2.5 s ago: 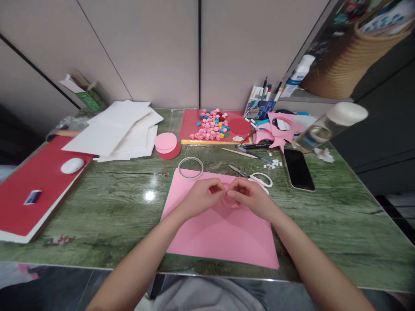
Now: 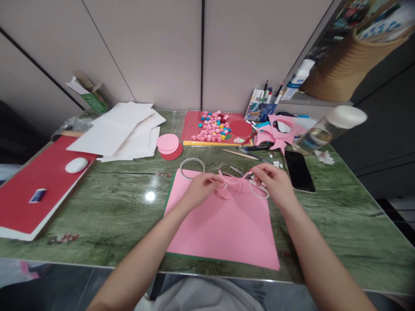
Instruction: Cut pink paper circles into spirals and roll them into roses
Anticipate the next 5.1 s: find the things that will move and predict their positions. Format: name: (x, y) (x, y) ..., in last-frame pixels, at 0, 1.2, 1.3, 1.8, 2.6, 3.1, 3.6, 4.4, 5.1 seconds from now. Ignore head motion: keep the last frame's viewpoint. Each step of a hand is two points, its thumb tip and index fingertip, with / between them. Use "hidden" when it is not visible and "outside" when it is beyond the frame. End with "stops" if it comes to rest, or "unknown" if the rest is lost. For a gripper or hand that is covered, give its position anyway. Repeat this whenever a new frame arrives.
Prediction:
left hand: (221, 183)/(224, 184) (231, 193)/(230, 199) (229, 193)/(230, 198) (231, 193)/(230, 199) (233, 194)/(231, 200) (231, 196)/(230, 199) stops
right hand: (253, 169)/(251, 174) (234, 190)/(231, 193) (235, 189)/(231, 192) (234, 191)/(231, 194) (232, 193)/(229, 194) (233, 193)/(228, 194) (233, 195)/(231, 198) (236, 190)/(232, 193) (232, 194)/(231, 196)

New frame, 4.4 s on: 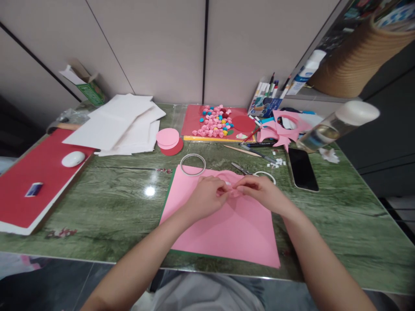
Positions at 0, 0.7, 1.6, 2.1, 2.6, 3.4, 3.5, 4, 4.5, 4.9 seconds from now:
left hand: (230, 193)/(230, 195) (231, 194)/(230, 196) (232, 194)/(231, 196) (232, 193)/(231, 196) (233, 193)/(231, 197) (232, 193)/(235, 194) (232, 193)/(236, 194) stops

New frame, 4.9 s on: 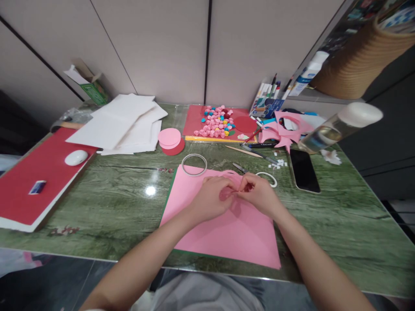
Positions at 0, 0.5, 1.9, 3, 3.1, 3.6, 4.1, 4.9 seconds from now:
pink paper spiral: (235, 185) (235, 187) (231, 185) (229, 184) (229, 184) (229, 184) (228, 182) (233, 174)
left hand: (233, 197)/(238, 192) (238, 199)/(238, 197) (228, 187)/(233, 187) (231, 189)/(230, 191) (232, 190)/(230, 191) (230, 191)/(231, 193) (223, 175)/(221, 177) (206, 164)/(208, 169)
right hand: (235, 191)/(243, 194) (241, 196)/(243, 197) (236, 187)/(232, 186) (234, 191)/(232, 191) (234, 190)/(233, 190) (234, 192)/(233, 193) (233, 194)/(228, 188) (243, 180)/(249, 157)

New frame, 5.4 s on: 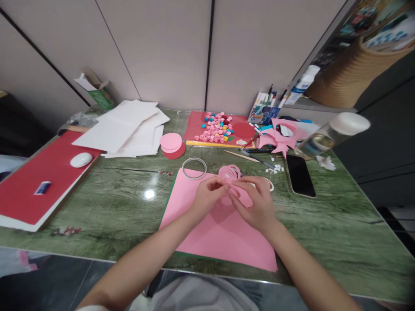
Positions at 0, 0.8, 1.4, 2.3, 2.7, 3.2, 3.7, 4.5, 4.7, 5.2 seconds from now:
left hand: (230, 187)/(228, 188) (233, 190)/(235, 190) (233, 191)/(234, 190) (236, 198)/(232, 195) (235, 199)/(233, 194) (232, 195)/(235, 194) (232, 193)/(232, 191) (232, 194)/(234, 193) stops
right hand: (234, 195)/(234, 184) (235, 190)/(233, 189) (233, 193)/(230, 186) (233, 196)/(228, 192) (233, 194)/(230, 192) (232, 193)/(230, 192) (234, 194)/(231, 187) (235, 194)/(232, 192) stops

